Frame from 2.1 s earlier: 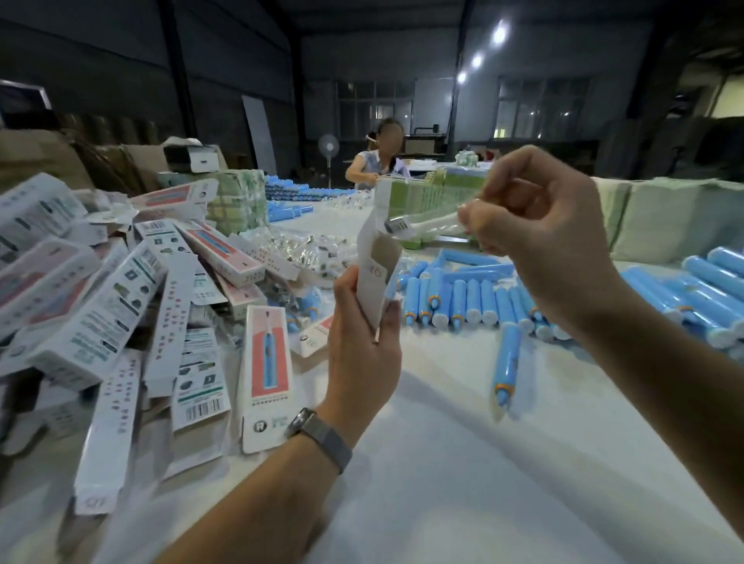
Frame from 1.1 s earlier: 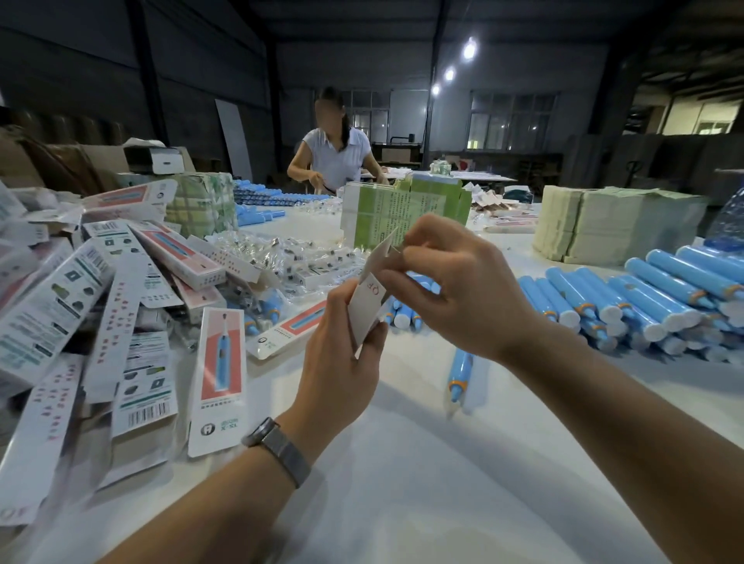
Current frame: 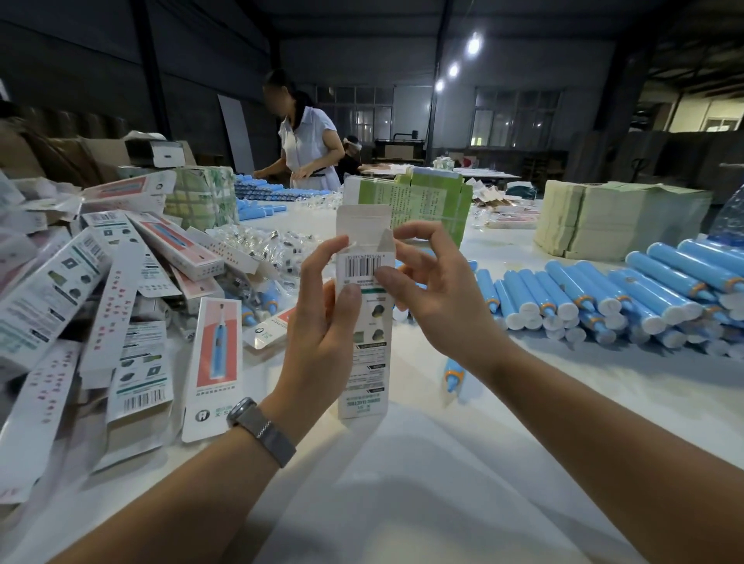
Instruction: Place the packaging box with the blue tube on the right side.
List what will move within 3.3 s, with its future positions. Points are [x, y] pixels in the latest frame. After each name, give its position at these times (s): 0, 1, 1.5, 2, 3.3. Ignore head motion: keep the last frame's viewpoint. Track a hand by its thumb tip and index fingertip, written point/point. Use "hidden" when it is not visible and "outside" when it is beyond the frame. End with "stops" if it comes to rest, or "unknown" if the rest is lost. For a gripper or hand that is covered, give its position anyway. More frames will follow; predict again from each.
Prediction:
white toothbrush packaging box: [365, 320] [370, 336] [374, 339] [370, 342] [371, 334]
left hand: [355, 282]/[351, 240] [362, 283]/[354, 228] [362, 288]/[366, 255] [350, 260]/[356, 263] [419, 309]/[359, 231]
right hand: [374, 269]/[393, 244] [382, 270]/[380, 231] [373, 264]/[372, 254] [368, 263]/[362, 257] [366, 251]/[370, 255]

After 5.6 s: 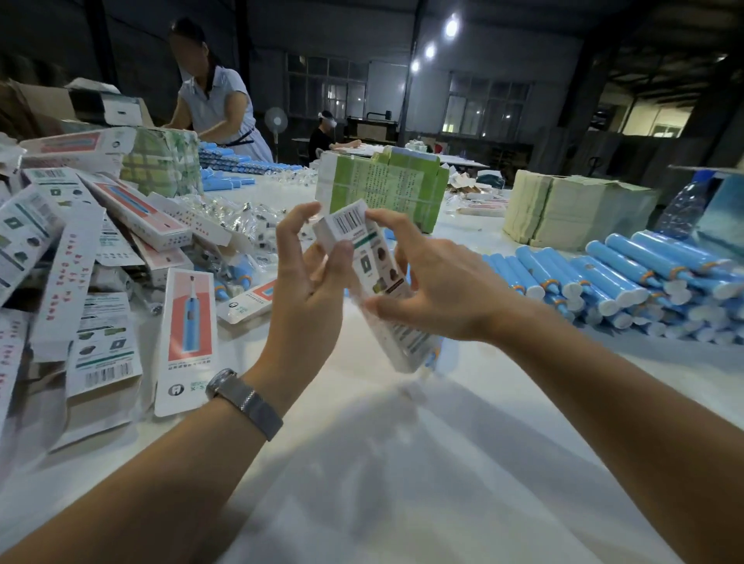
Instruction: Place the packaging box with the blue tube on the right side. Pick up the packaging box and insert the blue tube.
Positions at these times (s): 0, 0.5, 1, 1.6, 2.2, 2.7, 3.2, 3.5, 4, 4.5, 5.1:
white toothbrush packaging box: [378, 285] outside hidden hidden hidden hidden hidden hidden hidden hidden hidden
white toothbrush packaging box: [188, 337] hidden hidden hidden [252, 276] [346, 221] [319, 253] [315, 257] [339, 250] [344, 254] [230, 220]
blue tube toothbrush handle: [434, 352] [434, 352] [434, 352] [434, 352] [434, 352] [434, 352] [433, 341] [412, 321] [433, 146] [385, 173] hidden
right hand: [366, 295]/[366, 207] outside [651, 334]/[653, 313] [322, 255]/[313, 250] [321, 332]/[278, 252] [339, 225]/[348, 191] [432, 326]/[395, 333] [406, 339]/[397, 324] [450, 103]/[500, 70] [377, 150]/[413, 115] [304, 254]/[298, 239]

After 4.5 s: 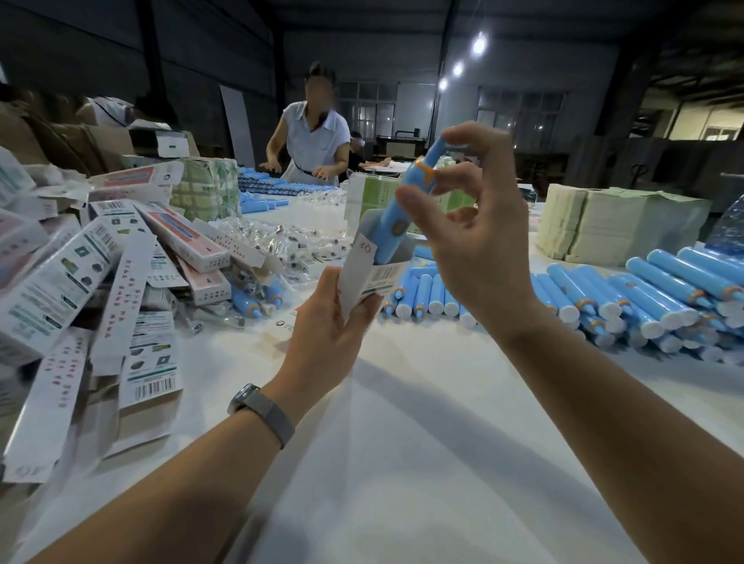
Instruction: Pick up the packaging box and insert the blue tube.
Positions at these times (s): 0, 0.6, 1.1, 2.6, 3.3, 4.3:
white toothbrush packaging box: [369, 279] [270, 247] [287, 249] [347, 264] [352, 268] [355, 297]
left hand: [375, 293]/[360, 292] [285, 265]/[266, 257] [294, 268]/[275, 259] [354, 286]/[337, 291] [360, 288]/[347, 289] [356, 286]/[350, 240]
right hand: [399, 181]/[434, 147] [333, 275]/[327, 260] [308, 285]/[312, 288] [377, 221]/[396, 185] [361, 253]/[373, 212] [357, 256]/[365, 245]

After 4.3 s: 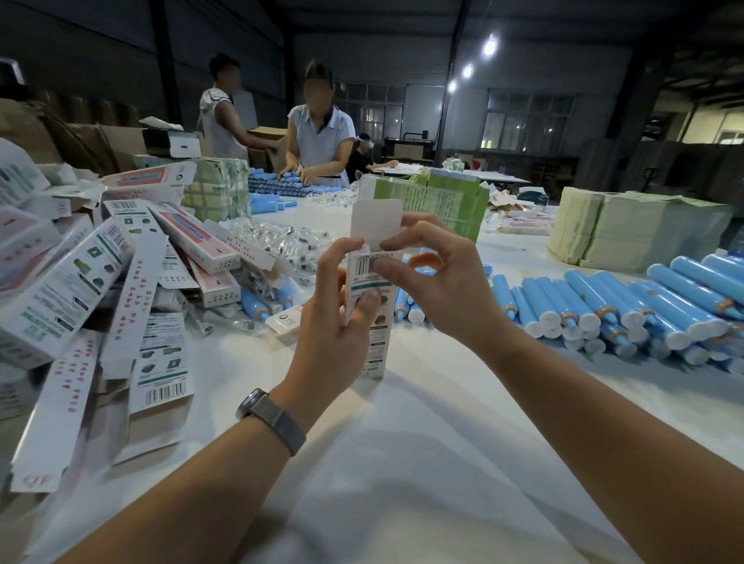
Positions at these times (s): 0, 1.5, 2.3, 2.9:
white toothbrush packaging box: [371, 302] [379, 319] stops
left hand: [372, 291]/[367, 244] [382, 294]/[367, 241] [389, 292]/[377, 234] [391, 292]/[379, 233]
right hand: [374, 261]/[382, 249] [375, 255]/[376, 253] [375, 248]/[372, 248] [381, 242]/[375, 244]

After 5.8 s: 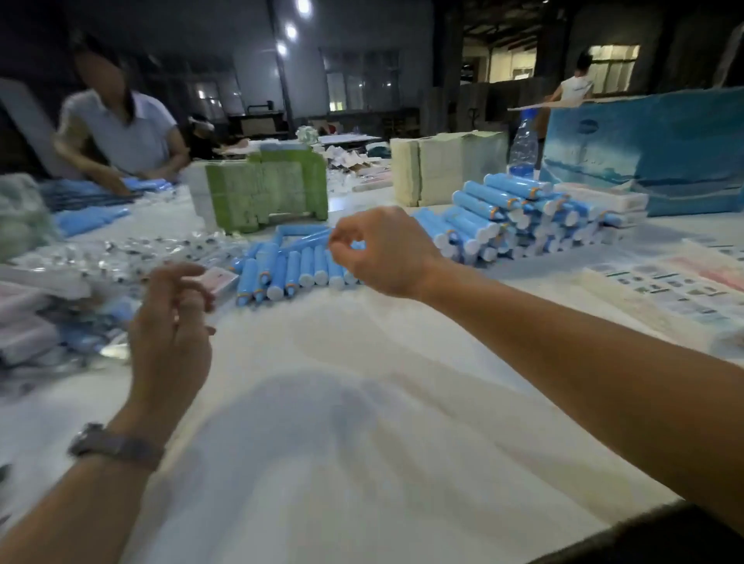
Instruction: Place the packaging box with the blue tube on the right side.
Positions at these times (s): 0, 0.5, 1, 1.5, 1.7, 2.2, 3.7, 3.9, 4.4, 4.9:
white toothbrush packaging box: hidden hidden outside [56, 410] [57, 275] [149, 279] [93, 270] [119, 272] [118, 282] [66, 284]
blue tube toothbrush handle: hidden hidden hidden hidden hidden hidden [235, 194] [213, 180] [167, 246] hidden
left hand: [181, 298]/[199, 275] [80, 351]/[58, 314] [51, 387]/[61, 371] [102, 357]/[95, 371] [84, 195]/[127, 259] [210, 267]/[174, 257] [175, 310]/[108, 265] [190, 317]/[130, 264] [190, 316]/[139, 269] [188, 313]/[128, 266]
right hand: [332, 243]/[328, 250] [133, 225]/[123, 236] [157, 237]/[150, 253] [149, 273]/[132, 278] [167, 310]/[100, 266] [218, 288]/[190, 230] [270, 98]/[268, 119] [265, 91]/[263, 113] [163, 205]/[175, 212] [157, 239]/[172, 237]

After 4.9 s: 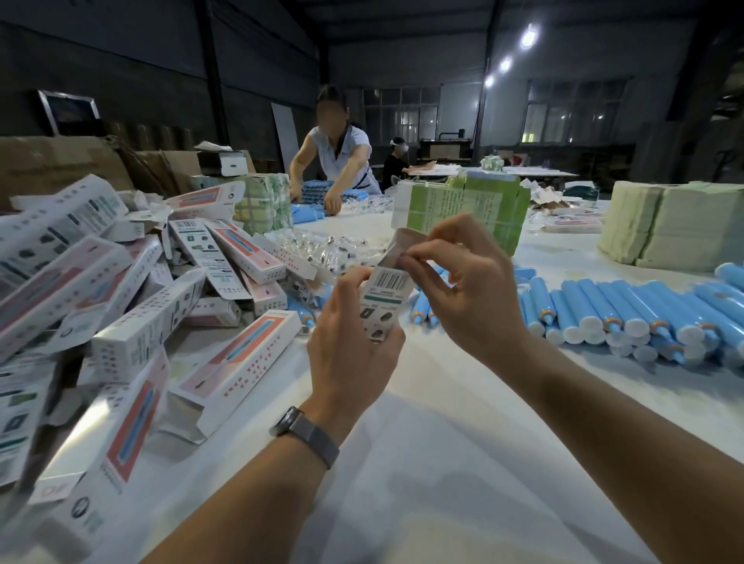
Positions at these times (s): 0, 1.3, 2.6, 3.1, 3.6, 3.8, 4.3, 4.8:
white toothbrush packaging box: [385, 297] [310, 271] [391, 276] [400, 281] [401, 308] [392, 311] [391, 324] [393, 329]
left hand: [392, 324]/[369, 272] [341, 289]/[293, 262] [385, 304]/[372, 285] [401, 308]/[387, 285] [399, 304]/[391, 249] [394, 300]/[379, 246] [394, 302]/[382, 254] [395, 305]/[386, 253]
right hand: [402, 256]/[408, 254] [359, 291]/[357, 289] [452, 222]/[449, 237] [398, 240]/[418, 216] [401, 254]/[397, 241] [410, 253]/[405, 234] [406, 259]/[407, 257] [409, 264]/[411, 264]

